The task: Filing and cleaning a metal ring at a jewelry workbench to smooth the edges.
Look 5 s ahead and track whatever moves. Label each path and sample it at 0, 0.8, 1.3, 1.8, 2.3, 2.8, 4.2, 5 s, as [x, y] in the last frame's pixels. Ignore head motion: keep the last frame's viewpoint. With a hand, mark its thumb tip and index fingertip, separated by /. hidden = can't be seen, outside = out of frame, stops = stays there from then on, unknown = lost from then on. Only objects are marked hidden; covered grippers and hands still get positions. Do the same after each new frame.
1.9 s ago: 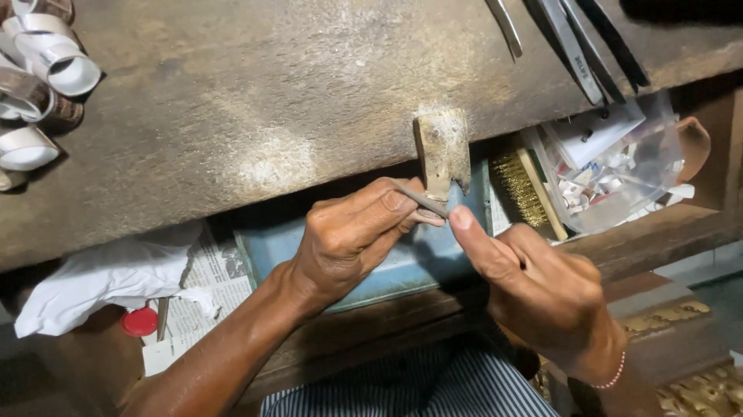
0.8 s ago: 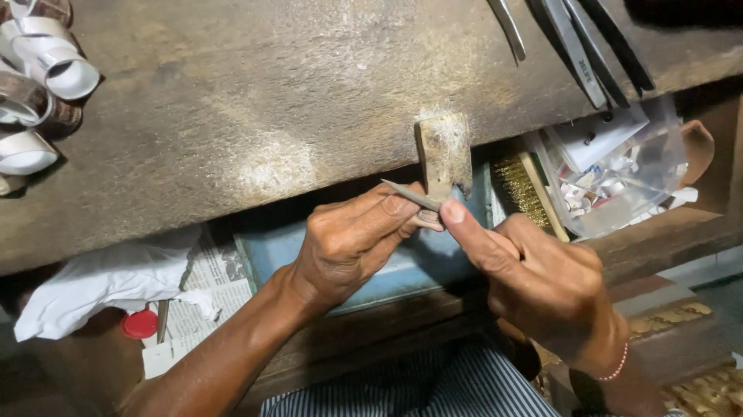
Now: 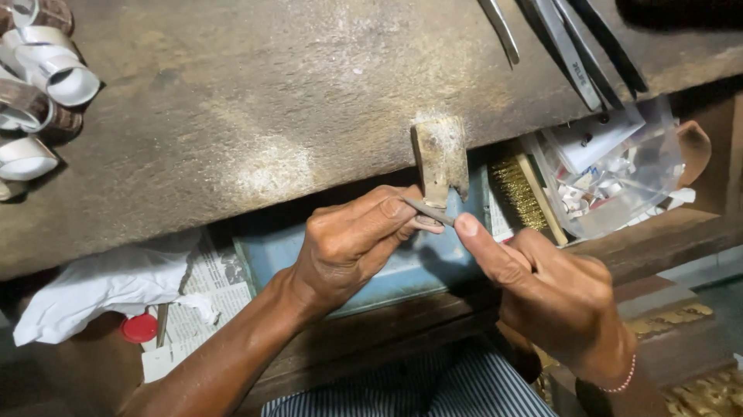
pointed metal file with red handle: [463, 225] [452, 224] [469, 228] [459, 221] [469, 224] [461, 225] [459, 222] [513, 208]
left hand: [420, 225]/[433, 218] [409, 210]/[422, 220] [412, 224]/[424, 208] [409, 215]/[422, 212] [410, 218]/[418, 218] [409, 218]/[422, 213] [411, 226]/[419, 213] [414, 229]/[418, 196]
right hand: [500, 243]/[469, 226] [509, 242]/[459, 220] [531, 226]/[476, 222] [515, 227]/[464, 220] [545, 231]/[473, 220] [526, 245]/[472, 227] [505, 239]/[469, 218] [559, 231]/[525, 211]

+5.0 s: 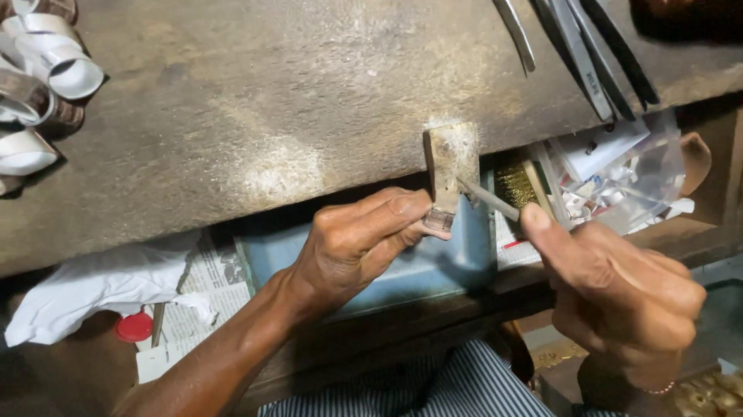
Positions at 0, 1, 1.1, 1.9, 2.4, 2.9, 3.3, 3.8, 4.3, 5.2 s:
pointed metal file with red handle: [524, 217] [452, 214] [484, 223] [463, 224] [491, 244] [451, 226] [484, 242] [491, 241] [490, 235] [460, 221]
left hand: [424, 235]/[430, 202] [428, 232]/[439, 214] [428, 236]/[443, 225] [432, 237]/[445, 225] [431, 236]/[437, 205] [427, 235]/[434, 219] [426, 233]/[430, 200] [425, 233]/[429, 204] [428, 233]/[431, 201] [431, 235]/[442, 218]
right hand: [569, 240]/[538, 220] [507, 229]/[463, 216] [513, 243]/[495, 224] [492, 255]/[474, 237] [529, 263]/[499, 243] [501, 250]/[460, 230] [541, 255]/[487, 243] [544, 258]/[499, 240] [523, 254]/[496, 236] [510, 232]/[465, 219]

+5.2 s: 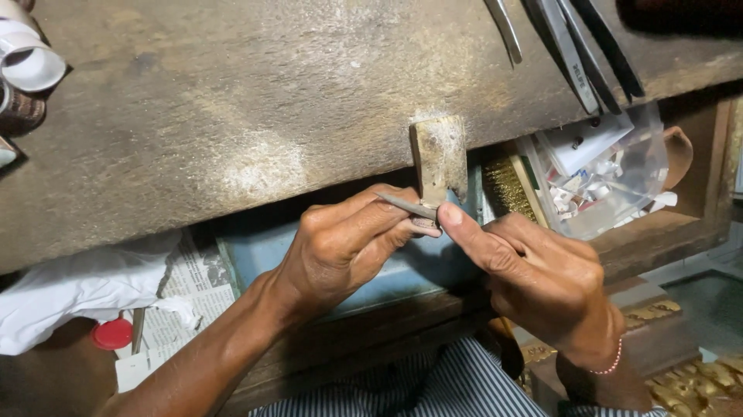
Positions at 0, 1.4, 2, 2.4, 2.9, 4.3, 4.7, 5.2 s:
pointed metal file with red handle: [445, 217] [453, 231] [422, 216] [471, 231] [454, 230] [475, 236] [441, 226] [472, 239]
left hand: [416, 231]/[427, 213] [414, 221]/[412, 231] [409, 228]/[413, 214] [414, 233]/[428, 225] [414, 229]/[426, 211] [413, 230]/[420, 199] [417, 230]/[423, 215] [412, 229]/[417, 201]
right hand: [495, 226]/[450, 214] [490, 231]/[456, 230] [475, 222]/[434, 221] [482, 248]/[480, 235] [502, 238]/[463, 230] [499, 244]/[482, 239] [489, 236]/[450, 226] [522, 243]/[477, 241]

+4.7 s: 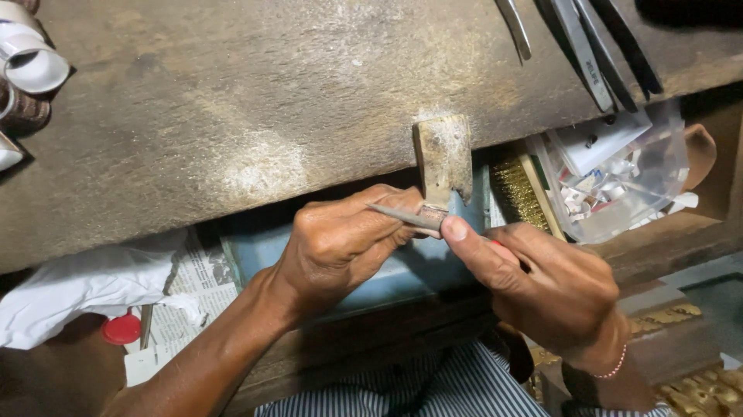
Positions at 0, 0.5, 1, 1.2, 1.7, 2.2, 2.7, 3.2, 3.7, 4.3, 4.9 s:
pointed metal file with red handle: [445, 227] [477, 240] [433, 215] [478, 235] [458, 211] [442, 209] [445, 209] [443, 207] [460, 210] [471, 217] [469, 210]
left hand: [419, 231]/[426, 215] [415, 230]/[419, 201] [411, 229]/[416, 218] [417, 226]/[422, 204] [418, 228]/[430, 212] [416, 231]/[433, 220] [409, 223]/[424, 210] [417, 230]/[433, 209] [418, 228]/[429, 211] [420, 230]/[431, 221] [419, 225]/[432, 220]
right hand: [494, 238]/[453, 227] [530, 245]/[482, 243] [484, 220]/[443, 213] [497, 250]/[485, 238] [477, 234]/[477, 218] [492, 219]/[452, 205] [498, 221]/[458, 210] [492, 222]/[454, 208] [506, 217]/[472, 215] [501, 228]/[480, 222] [513, 223]/[475, 208]

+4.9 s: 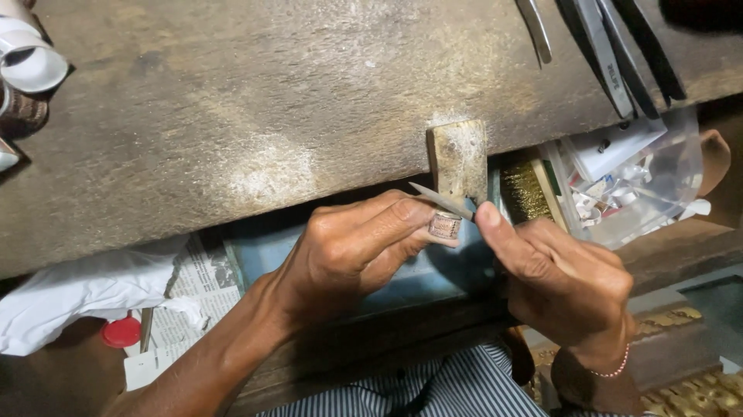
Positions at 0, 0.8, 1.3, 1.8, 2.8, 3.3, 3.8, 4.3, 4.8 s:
pointed metal file with red handle: [479, 217] [481, 220] [487, 233] [475, 239] [488, 238] [455, 218] [471, 234] [459, 228] [476, 241]
left hand: [431, 234]/[443, 228] [432, 230]/[441, 223] [432, 236]/[445, 227] [426, 227]/[437, 226] [419, 231]/[427, 224] [424, 233]/[436, 210] [432, 241]/[448, 226] [426, 241]/[438, 224] [429, 240]/[442, 218]
right hand: [524, 230]/[485, 214] [508, 230]/[489, 219] [515, 240]/[495, 238] [520, 248]/[482, 239] [516, 258]/[490, 241] [519, 235]/[462, 215] [524, 241]/[479, 236] [509, 241]/[464, 227] [490, 268]/[489, 243]

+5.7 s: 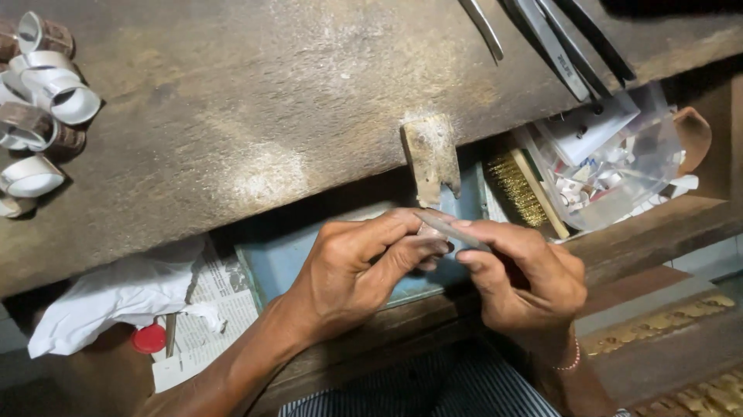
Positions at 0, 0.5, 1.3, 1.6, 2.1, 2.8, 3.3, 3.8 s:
pointed metal file with red handle: [478, 244] [474, 244] [474, 248] [473, 248] [458, 240] [444, 221] [447, 224] [466, 219]
wide patterned metal ring: [434, 235] [444, 237] [444, 239] [442, 238] [437, 235] [425, 243] [426, 234] [422, 215]
left hand: [431, 245]/[442, 244] [428, 259]/[438, 215] [438, 261]/[442, 239] [438, 260]/[442, 245] [428, 261]/[435, 239] [435, 274]/[419, 241] [436, 260]/[423, 229] [426, 234]/[408, 208]
right hand: [469, 251]/[471, 230] [460, 254]/[462, 245] [462, 253]/[462, 247] [461, 250]/[460, 247] [453, 252]/[450, 240] [449, 251]/[442, 231] [450, 245]/[445, 224] [465, 232]/[466, 209]

